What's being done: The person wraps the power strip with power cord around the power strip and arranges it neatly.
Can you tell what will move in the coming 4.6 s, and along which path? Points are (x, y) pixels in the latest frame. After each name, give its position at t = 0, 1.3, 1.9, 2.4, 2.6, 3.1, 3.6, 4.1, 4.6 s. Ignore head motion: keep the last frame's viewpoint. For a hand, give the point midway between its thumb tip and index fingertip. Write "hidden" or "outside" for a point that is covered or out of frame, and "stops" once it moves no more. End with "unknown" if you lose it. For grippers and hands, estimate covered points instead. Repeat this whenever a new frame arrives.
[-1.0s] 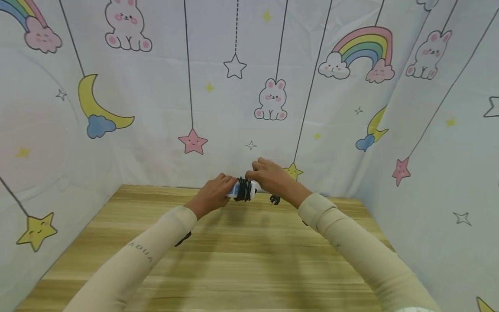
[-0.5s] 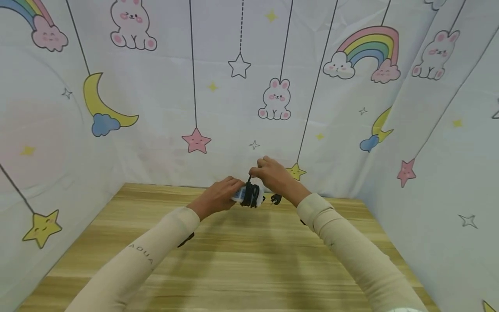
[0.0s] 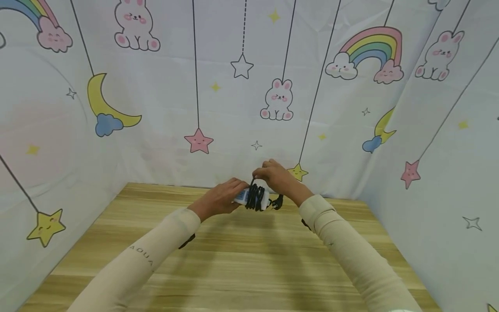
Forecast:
white power strip wrapped in black cord: (253, 198) (258, 195) (258, 190) (256, 183) (254, 180) (251, 184) (250, 194) (247, 197) hidden
left hand: (241, 195) (247, 194) (247, 191) (246, 186) (244, 183) (241, 186) (239, 196) (236, 197) unknown
right hand: (250, 177) (254, 177) (259, 178) (261, 186) (259, 192) (255, 203) (257, 212) (254, 216) unknown

